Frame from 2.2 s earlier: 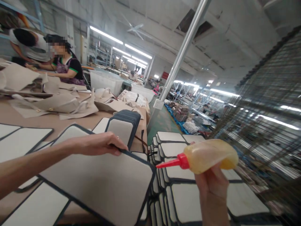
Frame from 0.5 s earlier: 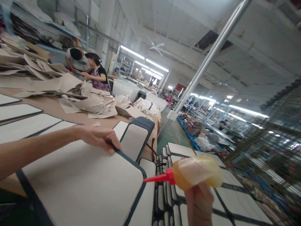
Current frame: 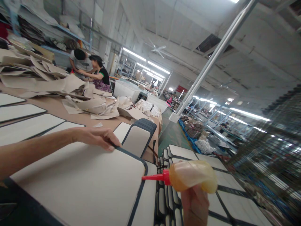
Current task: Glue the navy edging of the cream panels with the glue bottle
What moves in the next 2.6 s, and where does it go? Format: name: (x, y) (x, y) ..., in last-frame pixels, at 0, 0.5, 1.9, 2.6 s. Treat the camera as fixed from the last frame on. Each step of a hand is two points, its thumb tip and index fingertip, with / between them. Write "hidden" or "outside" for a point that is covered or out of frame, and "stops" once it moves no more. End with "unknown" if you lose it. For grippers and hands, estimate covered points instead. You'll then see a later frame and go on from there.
glue bottle with red nozzle: (190, 176) (189, 182) (191, 186) (196, 180)
cream panel with navy edging: (85, 183) hidden (75, 173) (101, 174)
right hand: (195, 177)/(198, 164) (195, 182)/(197, 168) (192, 188)/(195, 174) (199, 183)/(213, 178)

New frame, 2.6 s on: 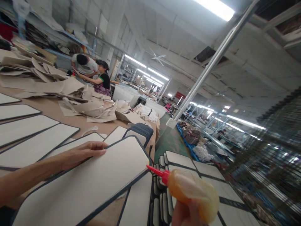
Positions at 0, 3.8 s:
cream panel with navy edging: (89, 182) (102, 170)
left hand: (110, 152)/(112, 154) (117, 135)/(111, 135)

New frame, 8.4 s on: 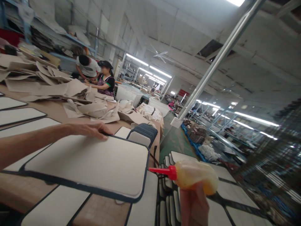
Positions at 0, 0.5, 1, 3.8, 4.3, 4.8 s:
glue bottle with red nozzle: (193, 176) (190, 169) (192, 178) (193, 191) (186, 186) (186, 187)
cream panel with navy edging: (92, 163) (92, 167) (92, 171) (83, 165) (83, 165) (88, 165)
right hand: (202, 176)/(199, 167) (196, 171)/(197, 160) (196, 178)/(198, 164) (196, 191)/(198, 175) (189, 188)/(199, 174) (192, 189)/(202, 179)

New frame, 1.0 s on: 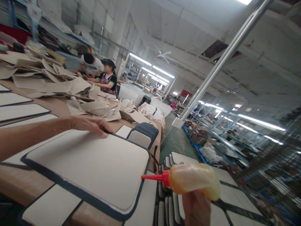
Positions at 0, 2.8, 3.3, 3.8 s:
glue bottle with red nozzle: (192, 180) (192, 193) (186, 188) (186, 189)
cream panel with navy edging: (92, 168) (83, 161) (83, 162) (88, 162)
left hand: (104, 133)/(117, 128) (98, 140)/(105, 142) (97, 139)/(103, 139) (100, 139)/(106, 140)
right hand: (197, 179)/(198, 166) (196, 194)/(199, 177) (189, 190)/(199, 176) (191, 191)/(202, 181)

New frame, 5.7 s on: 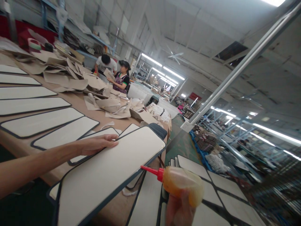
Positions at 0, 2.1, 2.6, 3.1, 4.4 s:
glue bottle with red nozzle: (181, 183) hidden hidden (184, 176) (159, 155)
cream panel with navy edging: (108, 173) (125, 154) (126, 148) (128, 146) (111, 154)
left hand: (122, 143)/(121, 143) (130, 135)/(126, 134) (129, 131)/(124, 130) (131, 131)/(125, 130) (116, 135)/(119, 132)

